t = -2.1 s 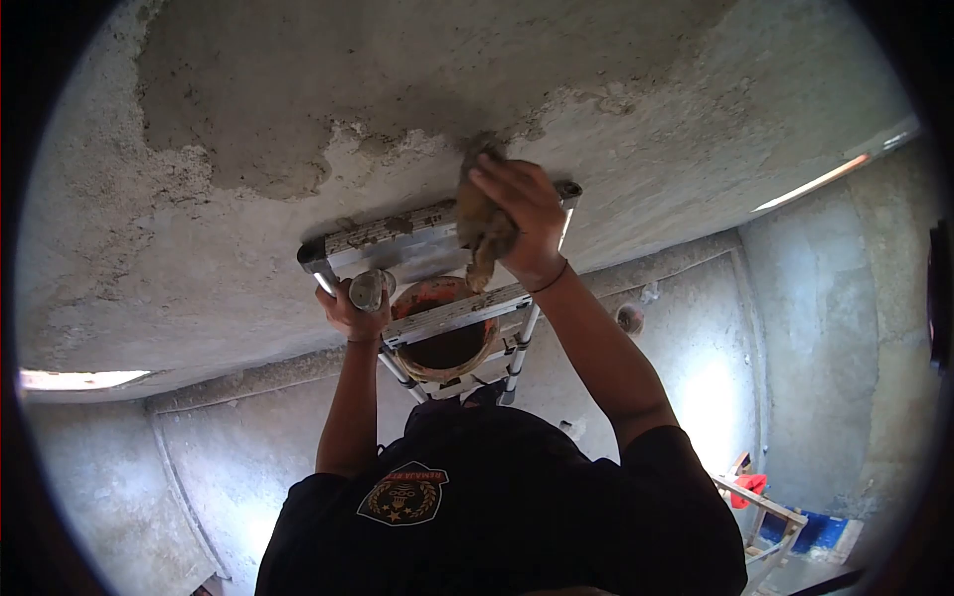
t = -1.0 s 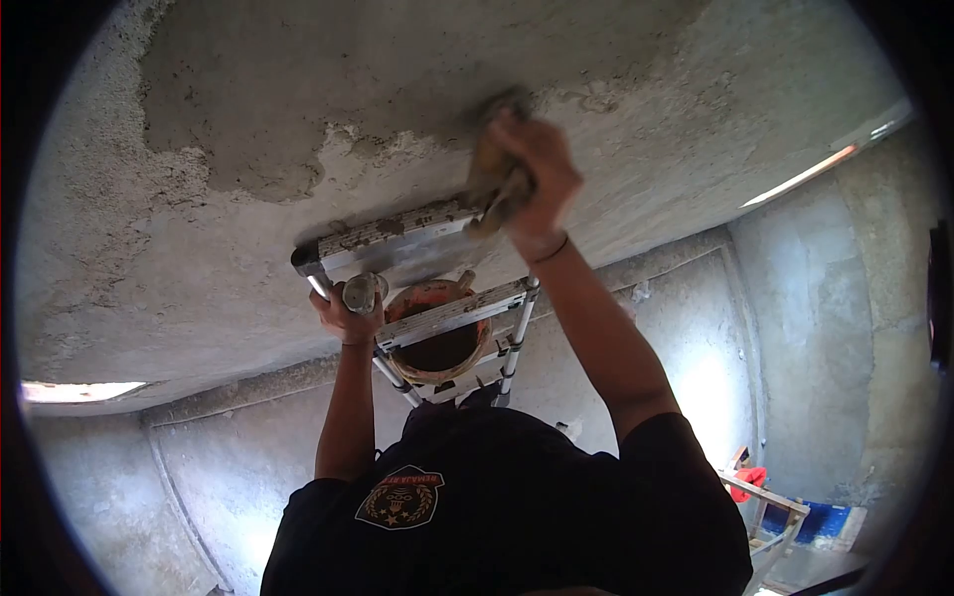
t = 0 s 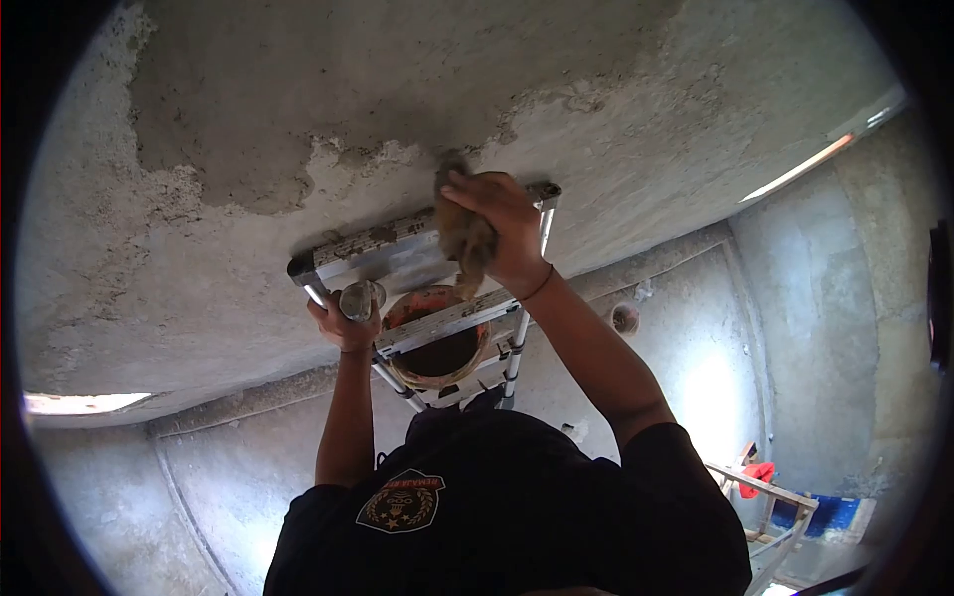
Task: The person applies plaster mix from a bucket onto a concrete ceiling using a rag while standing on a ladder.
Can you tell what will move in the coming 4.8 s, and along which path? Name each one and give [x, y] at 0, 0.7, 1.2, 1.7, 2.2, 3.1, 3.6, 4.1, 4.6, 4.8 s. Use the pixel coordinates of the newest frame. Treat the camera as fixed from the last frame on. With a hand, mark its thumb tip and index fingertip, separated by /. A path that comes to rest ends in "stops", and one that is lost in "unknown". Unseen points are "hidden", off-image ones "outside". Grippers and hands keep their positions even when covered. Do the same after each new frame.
plaster-soaked brown rag: [462, 226] [561, 135] [593, 136] [552, 155] [497, 271] hidden hidden hidden [551, 284] [602, 276]
right hand: [471, 219]/[459, 182] [572, 112]/[572, 91] [578, 124]/[579, 92] [553, 138]/[563, 101] [491, 255]/[477, 240] [445, 368]/[441, 368] [434, 371]/[427, 373] [436, 370]/[424, 372] [559, 290]/[541, 269] [624, 287]/[602, 248]

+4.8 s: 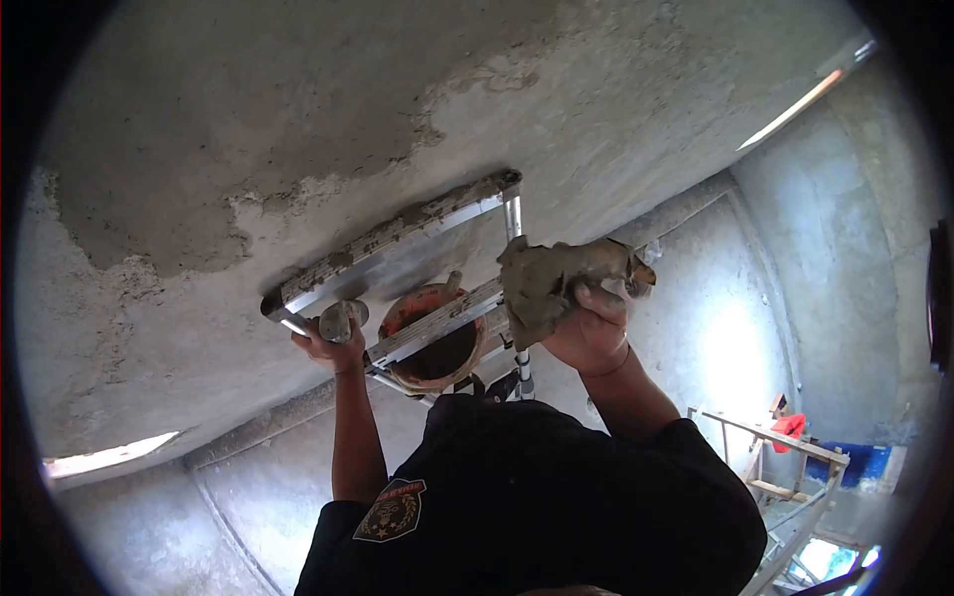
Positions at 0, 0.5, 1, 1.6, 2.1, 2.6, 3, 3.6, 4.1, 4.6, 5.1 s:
plaster-soaked brown rag: [555, 279] [580, 250] [482, 147] [461, 143] [482, 159] [493, 133] [467, 121] [413, 212] [477, 177] [546, 121] [545, 115]
right hand: [584, 288]/[551, 247] [555, 246]/[551, 207] [454, 141]/[480, 92] [452, 154]/[466, 92] [457, 171]/[457, 93] [483, 149]/[489, 91] [460, 135]/[472, 74] [424, 179]/[404, 149] [435, 185]/[427, 136] [525, 151]/[534, 74] [515, 116]/[514, 70]

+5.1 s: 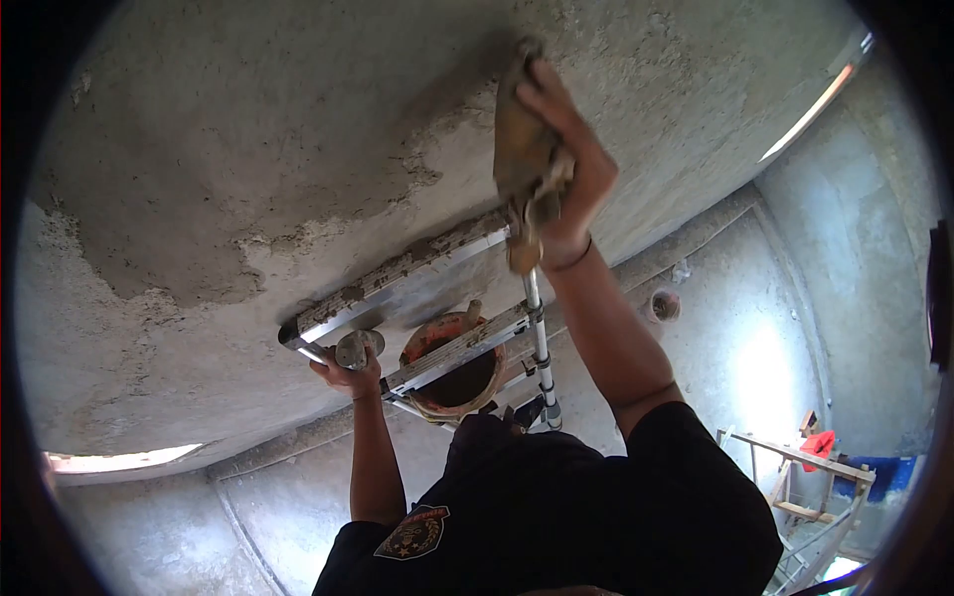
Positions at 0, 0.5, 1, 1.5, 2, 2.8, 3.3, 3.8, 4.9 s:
plaster-soaked brown rag: [523, 153] [522, 137] [472, 139] [406, 204] [386, 252] [397, 247] [385, 279] [400, 288] [380, 250]
left hand: [363, 340]/[319, 339] [364, 342]/[331, 343] stops
right hand: [490, 159]/[491, 108] [492, 130]/[497, 88] [452, 152]/[453, 107] [405, 205]/[401, 160] [398, 233]/[384, 200] [390, 226]/[399, 184] [387, 259]/[375, 222] [409, 265]/[377, 244] [389, 256]/[356, 228]

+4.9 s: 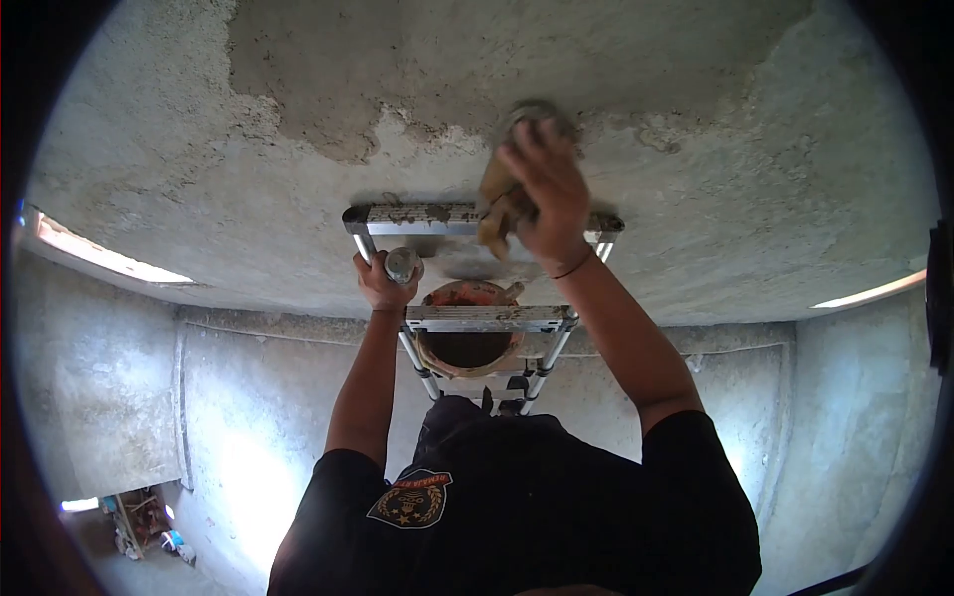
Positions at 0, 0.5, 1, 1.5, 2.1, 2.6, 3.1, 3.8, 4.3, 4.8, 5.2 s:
plaster-soaked brown rag: [507, 186] [487, 159] [443, 177] [437, 195] [441, 145] [438, 169] [475, 357] hidden hidden hidden hidden
right hand: [508, 196]/[502, 156] [483, 158]/[495, 114] [449, 177]/[441, 142] [448, 188]/[432, 170] [435, 148]/[419, 122] [437, 176]/[420, 149] [472, 358]/[468, 343] [463, 353]/[457, 342] [461, 347]/[454, 335] [458, 343]/[450, 330] [464, 343]/[461, 331]

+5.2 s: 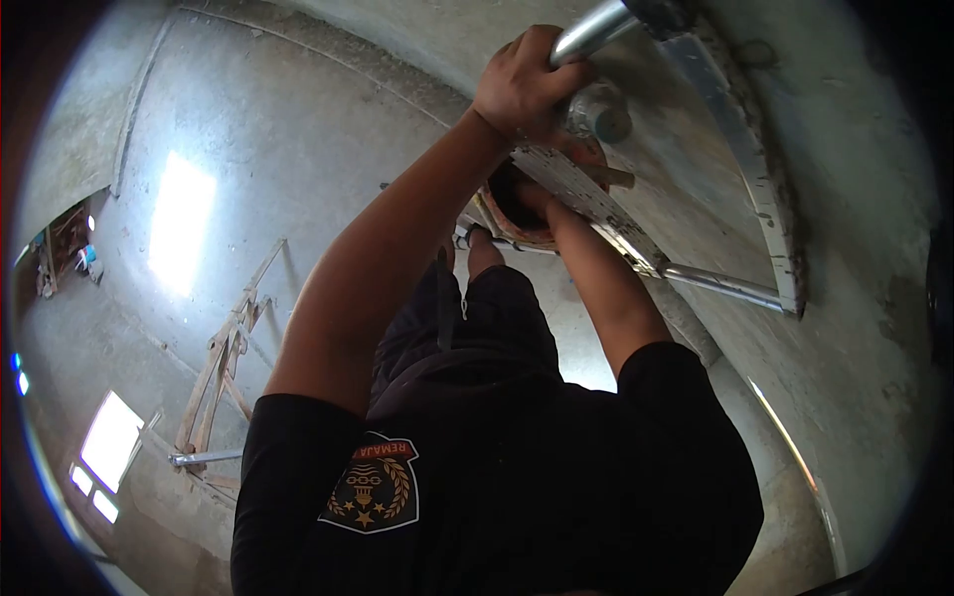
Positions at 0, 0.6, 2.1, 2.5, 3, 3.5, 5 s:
plaster-soaked brown rag: hidden [584, 241] [828, 519] [925, 356] [895, 343] [878, 351] hidden
right hand: [517, 177]/[521, 159] [574, 252]/[578, 221] [854, 481]/[888, 482] unknown

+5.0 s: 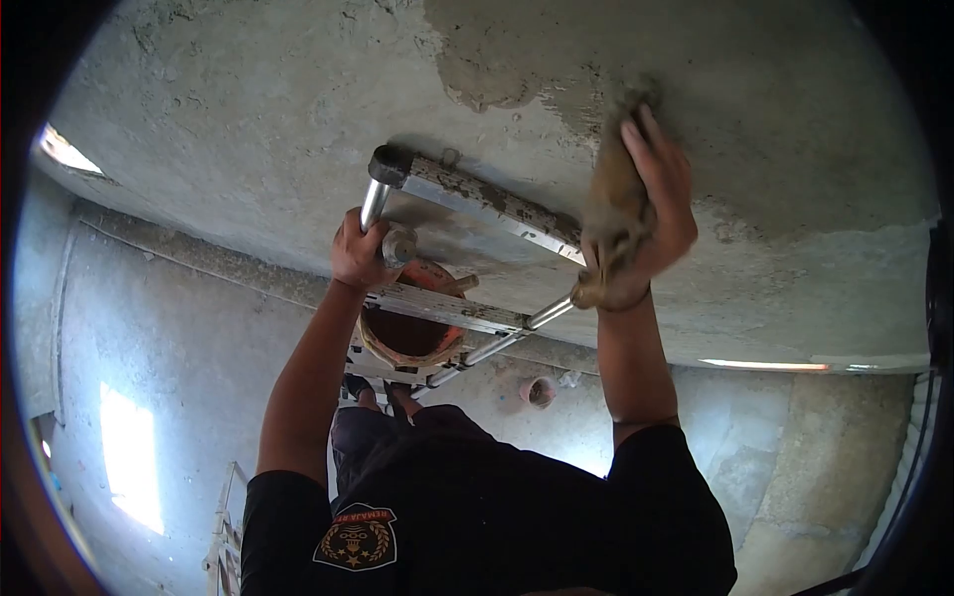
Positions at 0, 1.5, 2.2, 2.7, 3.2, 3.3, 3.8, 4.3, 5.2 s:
plaster-soaked brown rag: [616, 194] [523, 215] [521, 164] [552, 194] [587, 166] [528, 173] [633, 207] [534, 168] [530, 196]
right hand: [575, 214]/[609, 122] [499, 244]/[535, 136] [498, 189]/[554, 97] [516, 232]/[559, 111] [573, 200]/[593, 107] [525, 196]/[553, 109] [599, 209]/[636, 129] [524, 192]/[570, 112] [513, 212]/[550, 144]

